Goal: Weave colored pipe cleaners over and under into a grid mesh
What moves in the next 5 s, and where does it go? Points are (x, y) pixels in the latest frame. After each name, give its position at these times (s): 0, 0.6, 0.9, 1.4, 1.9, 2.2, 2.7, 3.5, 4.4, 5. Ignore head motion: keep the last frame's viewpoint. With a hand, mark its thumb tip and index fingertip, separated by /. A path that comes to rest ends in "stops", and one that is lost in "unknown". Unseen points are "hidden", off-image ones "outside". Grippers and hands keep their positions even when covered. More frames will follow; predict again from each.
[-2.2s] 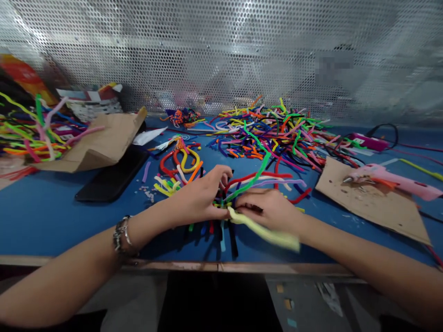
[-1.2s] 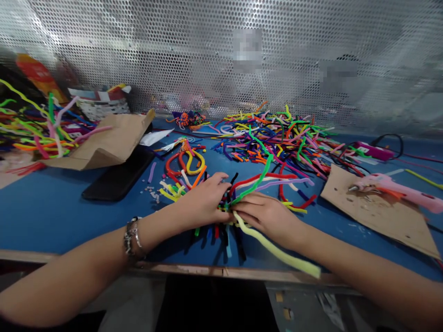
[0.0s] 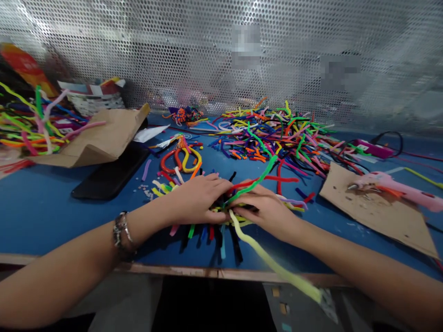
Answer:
left hand: (229, 217)/(231, 193) (225, 215)/(228, 196) (233, 221)/(226, 199) (246, 227)/(228, 195) (240, 231)/(230, 195) (239, 230)/(229, 193) (240, 231)/(227, 190) (244, 233)/(228, 188) (242, 233)/(228, 190) (231, 209)/(230, 187)
right hand: (233, 210)/(228, 208) (234, 209)/(230, 206) (232, 208)/(229, 209) (239, 207)/(232, 212) (248, 208)/(238, 209) (251, 223)/(245, 213) outside (240, 213)/(235, 216) (246, 211)/(236, 218) (251, 209)/(237, 214)

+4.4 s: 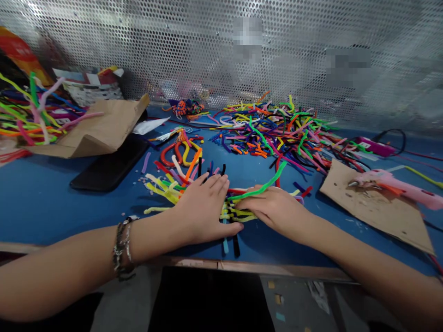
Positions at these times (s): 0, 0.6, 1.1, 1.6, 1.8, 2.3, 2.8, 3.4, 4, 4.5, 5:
left hand: (242, 227)/(229, 184) (232, 203)/(231, 182) (233, 202)/(238, 181) (228, 204)/(233, 181) (229, 203)/(233, 181) (233, 203)/(234, 181) (231, 204)/(231, 183) (231, 204)/(225, 188) (220, 183)/(224, 189) (222, 183)/(223, 186) (224, 184)/(222, 186)
right hand: (247, 205)/(236, 212) (252, 203)/(237, 208) (263, 169)/(253, 168) unknown

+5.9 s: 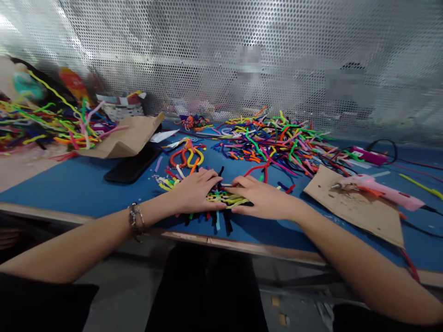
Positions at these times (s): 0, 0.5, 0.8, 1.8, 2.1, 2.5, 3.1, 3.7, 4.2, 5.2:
woven multicolored pipe cleaner mesh: (215, 196) (209, 194) (210, 195) (208, 193) stops
left hand: (225, 206)/(221, 180) (197, 192)/(192, 174) (191, 192)/(191, 180) (220, 168)/(215, 174) (218, 167)/(212, 173) (222, 166)/(216, 171) (218, 181)/(222, 177) (215, 185)/(219, 184) (220, 179)/(220, 182) (216, 184)/(224, 182)
right hand: (231, 210)/(224, 190) (229, 210)/(222, 189) (229, 208)/(221, 189) (230, 208)/(222, 190) (231, 208)/(221, 190) (232, 206)/(222, 189) (232, 203)/(223, 190) stops

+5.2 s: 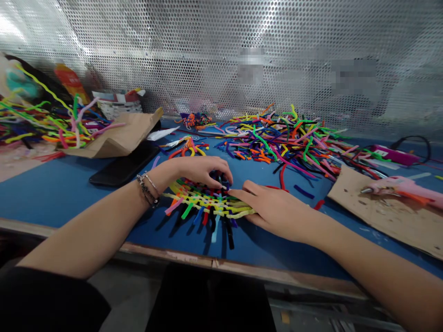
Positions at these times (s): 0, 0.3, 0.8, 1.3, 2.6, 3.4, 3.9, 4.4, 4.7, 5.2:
woven multicolored pipe cleaner mesh: (210, 200) (210, 200) (210, 200) (211, 200) (211, 201) (211, 198) (222, 183) (243, 150) (244, 143) (221, 171)
left hand: (221, 188)/(230, 186) (222, 189)/(229, 188) (219, 183)/(227, 183) (226, 177)/(220, 174) (233, 173)/(228, 179) (232, 170)/(231, 171) (220, 129)/(219, 134) (216, 122)/(202, 113) (225, 130)/(214, 148) (216, 148)/(204, 152)
right hand: (244, 210)/(230, 197) (244, 210)/(231, 197) (245, 210)/(229, 195) (244, 211)/(229, 195) (244, 211)/(229, 197) (243, 210)/(229, 195) (258, 190)/(246, 177) (290, 155)/(272, 139) (297, 149)/(279, 131) (241, 206)/(235, 183)

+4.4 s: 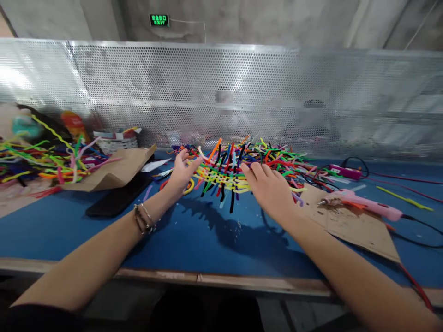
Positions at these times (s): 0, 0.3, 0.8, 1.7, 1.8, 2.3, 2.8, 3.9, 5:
woven multicolored pipe cleaner mesh: (221, 176) (221, 171) (205, 195) (212, 211) (212, 211) (212, 214) (211, 212) (214, 211) (210, 208)
left hand: (200, 156)/(189, 149) (206, 162)/(198, 177) (200, 176)/(191, 179) (200, 226)/(224, 205) (200, 224)/(223, 205) (203, 229)/(223, 204) (202, 214)/(221, 206) (207, 218)/(221, 208) (207, 218)/(213, 210)
right hand: (253, 179)/(242, 167) (257, 174)/(245, 161) (221, 223)/(216, 204) (227, 230)/(211, 235) (228, 231)/(213, 236) (228, 232)/(214, 239) (229, 233)/(216, 241) (228, 233)/(219, 242) (216, 213)/(214, 215)

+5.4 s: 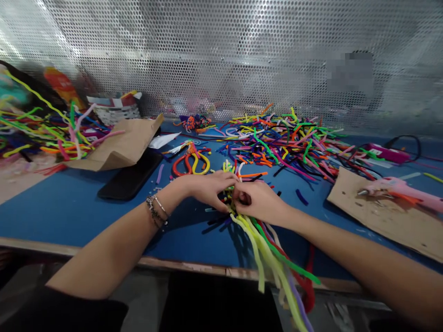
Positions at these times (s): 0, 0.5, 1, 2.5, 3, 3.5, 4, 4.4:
left hand: (226, 212)/(238, 192) (228, 211)/(239, 191) (229, 209)/(239, 192) (233, 206)/(239, 193) (232, 206)/(240, 188) (230, 208)/(240, 188) (238, 216)/(225, 191) (243, 217)/(230, 185)
right hand: (239, 203)/(238, 204) (238, 203)/(238, 207) (238, 204)/(236, 211) (247, 211)/(237, 213) (248, 213)/(235, 212) (255, 209)/(241, 212) (335, 136)/(310, 139) (351, 219)/(299, 211)

